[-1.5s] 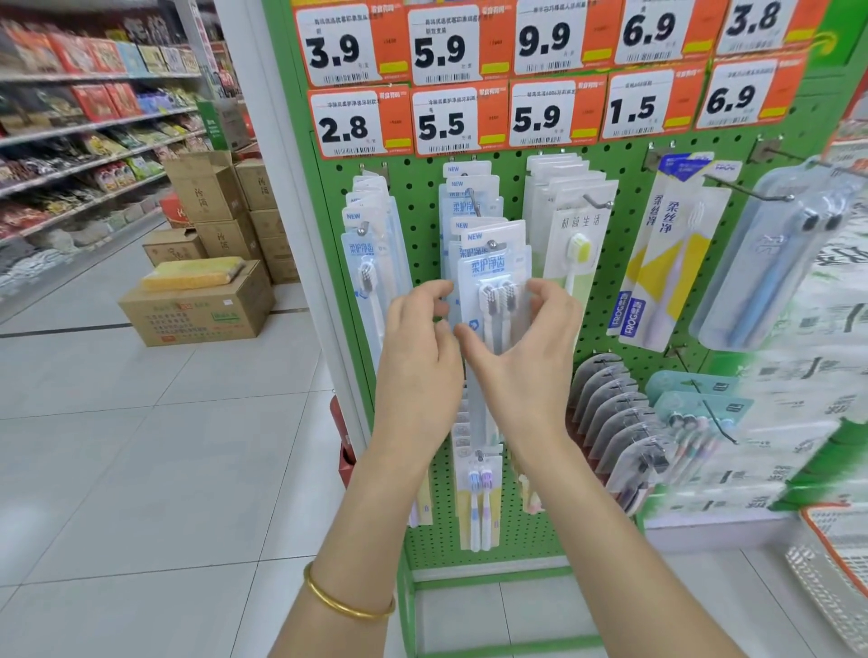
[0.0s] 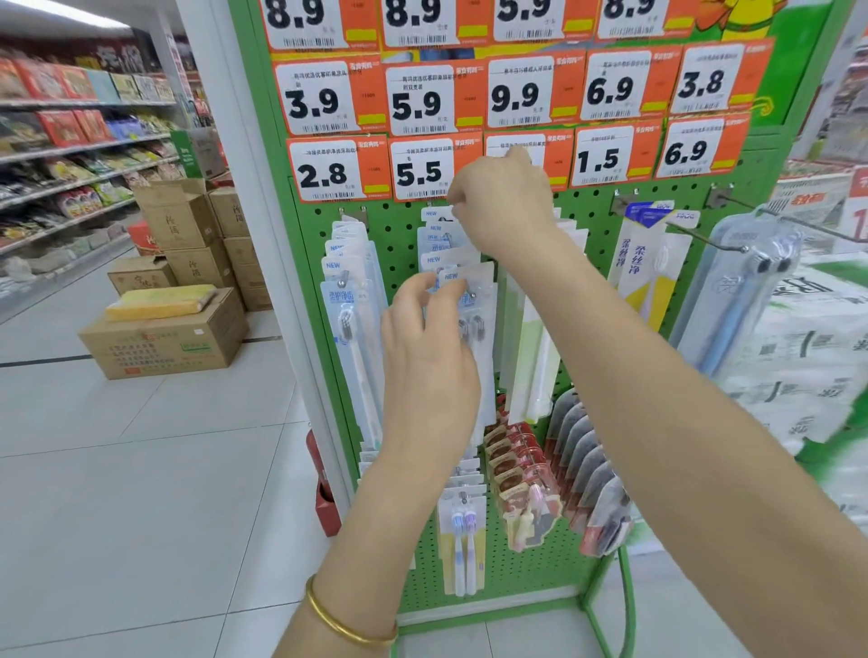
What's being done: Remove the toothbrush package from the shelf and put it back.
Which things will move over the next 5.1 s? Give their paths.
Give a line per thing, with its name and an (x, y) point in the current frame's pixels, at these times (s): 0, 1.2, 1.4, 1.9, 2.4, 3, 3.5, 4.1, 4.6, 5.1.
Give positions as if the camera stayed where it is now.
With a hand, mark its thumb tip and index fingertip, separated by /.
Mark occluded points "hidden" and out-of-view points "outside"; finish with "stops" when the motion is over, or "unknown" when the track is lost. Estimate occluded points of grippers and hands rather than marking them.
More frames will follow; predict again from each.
blue twin toothbrush pack: (454, 244) (520, 316) (531, 352) (565, 466) (552, 520) (605, 513) (619, 498) (579, 494) (555, 530) (546, 514)
left hand: (435, 340)/(455, 278) (464, 331)/(470, 273) (469, 332)/(470, 273) (563, 418)/(527, 371) (552, 429)/(553, 459) (631, 557)/(580, 460) (604, 634)/(591, 483) (575, 586)/(583, 559) (556, 433)/(549, 427) (536, 402)/(550, 397)
right hand: (472, 193)/(458, 187) (551, 243)/(548, 226) (560, 277)/(571, 260) (593, 368)/(624, 365) (585, 451)/(589, 491) (636, 447)/(640, 471) (660, 459)/(652, 485) (601, 475)/(597, 467) (574, 503)/(565, 494) (565, 507)/(520, 487)

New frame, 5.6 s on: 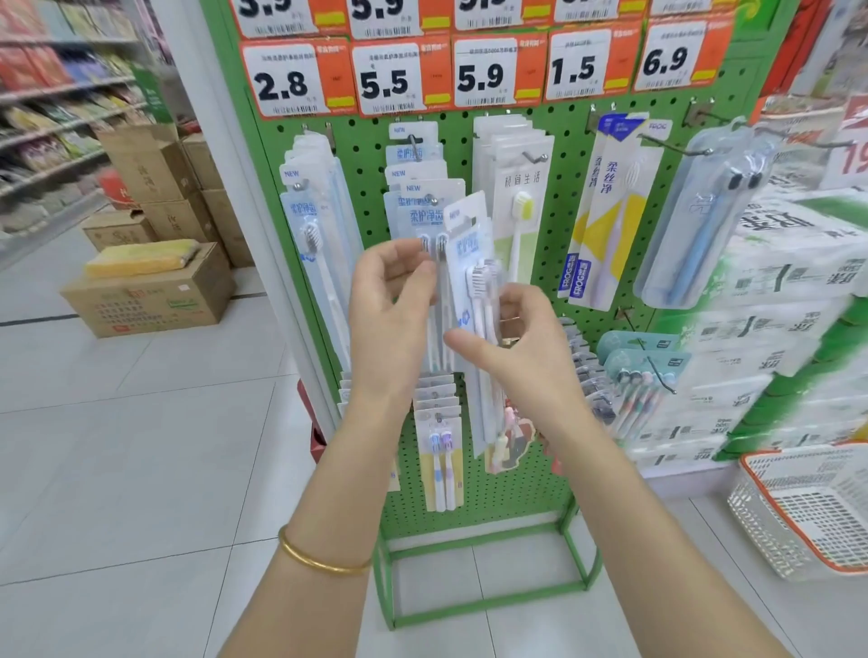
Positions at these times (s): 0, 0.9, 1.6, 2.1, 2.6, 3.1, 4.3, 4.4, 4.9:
blue twin toothbrush pack: (479, 323) (432, 249) (429, 236) (436, 246) stops
blue twin toothbrush pack: hidden hidden hidden hidden (405, 132) (408, 139) (467, 216) (471, 225) (499, 325)
left hand: (425, 262)/(422, 245) (421, 251)/(405, 200) (403, 250)/(401, 196) (395, 235)/(405, 163) (384, 203)/(419, 152) (390, 203)/(425, 166) (407, 208)/(428, 176) (407, 209)/(429, 178) (437, 256)/(456, 197)
right hand: (447, 330)/(486, 292) (419, 263)/(445, 265) (419, 257)/(452, 241) (466, 284)/(463, 239) (437, 98)/(407, 99) (437, 118)/(422, 119) (518, 155)/(497, 138) (527, 161)/(505, 146) (522, 234)/(547, 226)

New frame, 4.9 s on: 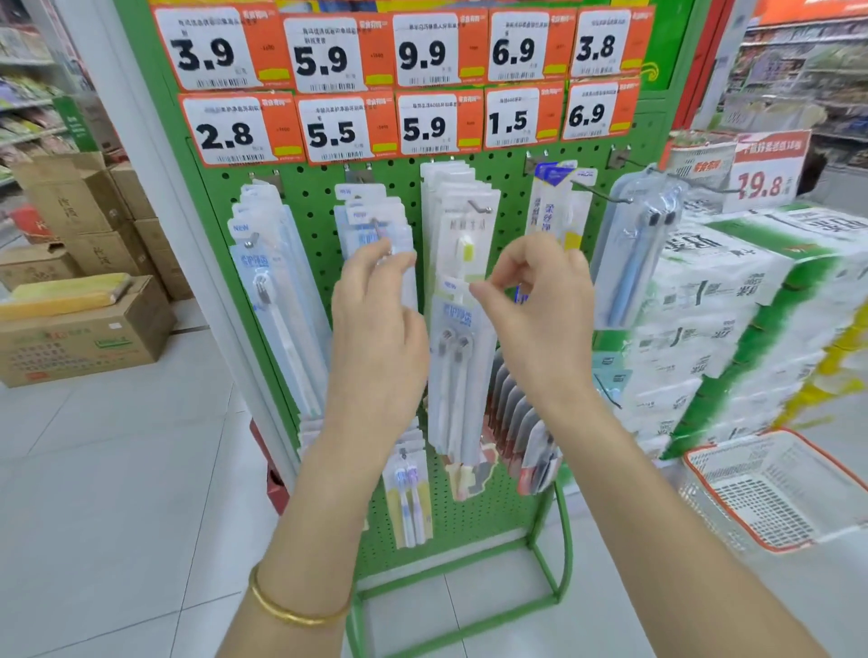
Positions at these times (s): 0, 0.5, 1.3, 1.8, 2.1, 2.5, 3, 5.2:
blue twin toothbrush pack: (458, 369) (482, 441) (541, 461) (557, 442) (533, 447) (519, 465) (491, 449) (383, 277)
left hand: (395, 305)/(409, 248) (498, 383)/(483, 363) (570, 482)/(525, 409) (554, 558)/(532, 436) (528, 537)/(542, 473) (520, 407)/(520, 407) (476, 336)/(488, 338) (397, 315)/(345, 267)
right hand: (474, 281)/(496, 276) (507, 328)/(533, 327) (558, 404)/(563, 427) (574, 406)/(561, 414) (548, 432)/(559, 427) (531, 448)/(531, 433) (501, 441)/(455, 429) unknown

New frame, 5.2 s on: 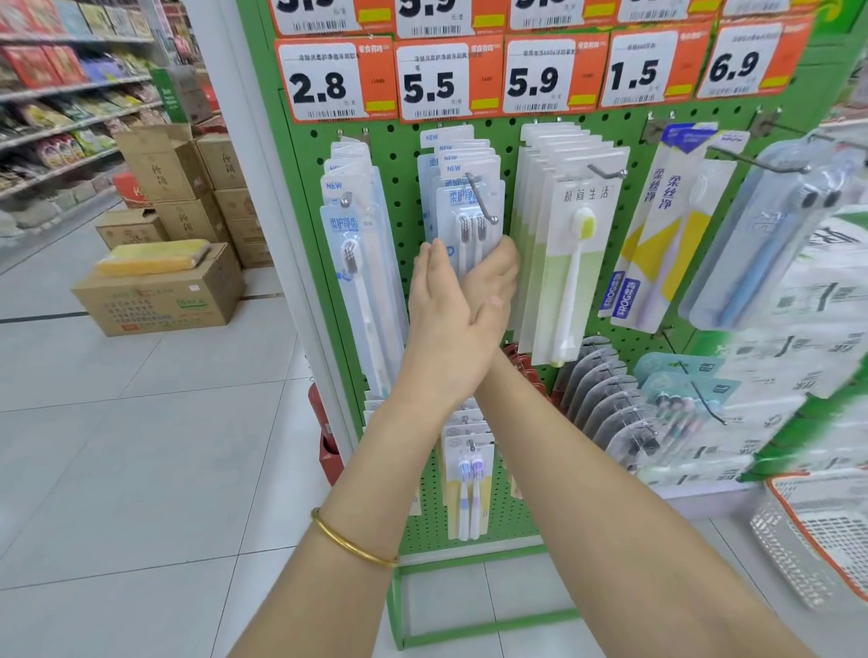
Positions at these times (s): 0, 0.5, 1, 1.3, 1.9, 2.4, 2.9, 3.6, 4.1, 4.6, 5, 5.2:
yellow-green head toothbrush pack: (572, 261) (572, 261) (572, 261) (569, 253) (608, 280) (643, 299) (674, 456) (725, 463) (745, 452) (721, 452) (705, 447) (701, 450)
left hand: (489, 293)/(434, 237) (500, 283)/(448, 234) (544, 300)/(512, 250) (569, 280)/(538, 236) (593, 259)/(592, 235) (623, 261)/(656, 251) (654, 377)/(652, 400) (724, 507)/(687, 444) (734, 572)/(709, 480) (684, 537)/(675, 503) (715, 457)/(693, 443) (708, 399)/(681, 370)

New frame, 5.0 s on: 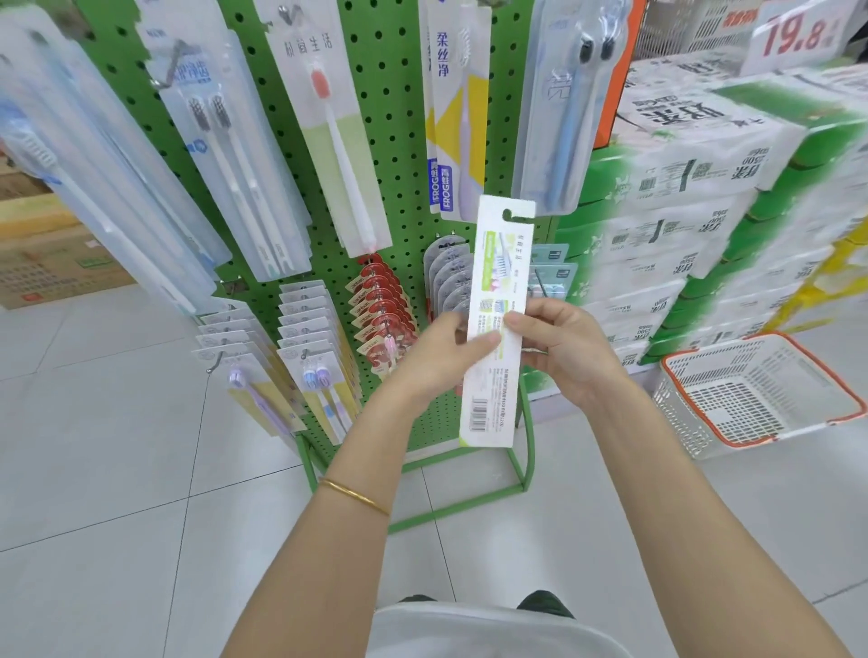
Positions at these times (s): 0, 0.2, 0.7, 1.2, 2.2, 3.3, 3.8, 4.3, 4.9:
yellow-green head toothbrush pack: (496, 323) (484, 324) (452, 293) (379, 182) (339, 154) (327, 147) stops
pink head toothbrush pack: (334, 130) (334, 130) (334, 130) (334, 130) hidden hidden (392, 156) (388, 141) (451, 238)
left hand: (498, 329)/(490, 321) (484, 275)/(468, 252) (436, 208)/(446, 206) (320, 92)/(350, 103) (290, 96)/(304, 91) (292, 91)/(304, 87) (287, 90)/(299, 86) (285, 91)/(299, 91) (322, 164)/(287, 126)
right hand: (505, 318)/(502, 315) (496, 323)/(490, 321) (458, 304)/(466, 294) (336, 215)/(382, 175) (293, 187)/(362, 133) (346, 55)/(336, 55) (350, 45)/(342, 36) (378, 54)/(372, 38) (461, 159)/(459, 152)

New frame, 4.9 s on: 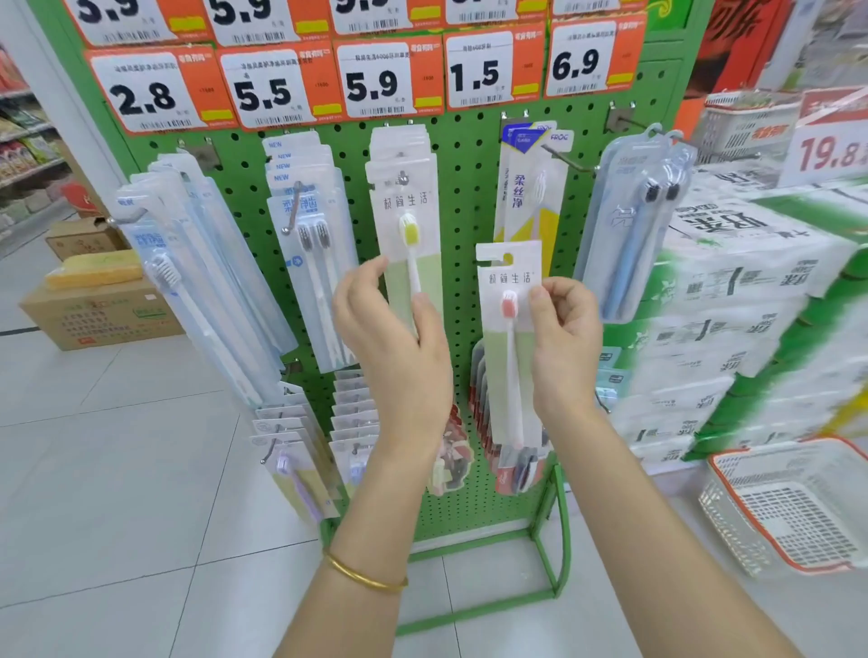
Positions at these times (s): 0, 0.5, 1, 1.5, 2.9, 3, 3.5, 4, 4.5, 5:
pink head toothbrush pack: (511, 345) (556, 467) (597, 455) (611, 447) (508, 445) (500, 438) (449, 303) (420, 291) (413, 272) (410, 263)
left hand: (413, 292)/(385, 258) (534, 367)/(530, 365) (613, 479)/(581, 408) (595, 568)/(587, 442) (496, 339)/(505, 344) (492, 326)/(500, 330) (412, 208)/(428, 233) (383, 234)/(387, 226) (378, 220)/(380, 215) (388, 212)/(367, 191)
right hand: (536, 286)/(538, 283) (568, 402)/(568, 418) (619, 403)/(609, 411) (635, 409)/(619, 411) (514, 432)/(480, 417) (502, 429)/(463, 416) (412, 307)/(461, 290) (381, 287)/(445, 284) (425, 251)/(450, 245) (433, 179)/(429, 172)

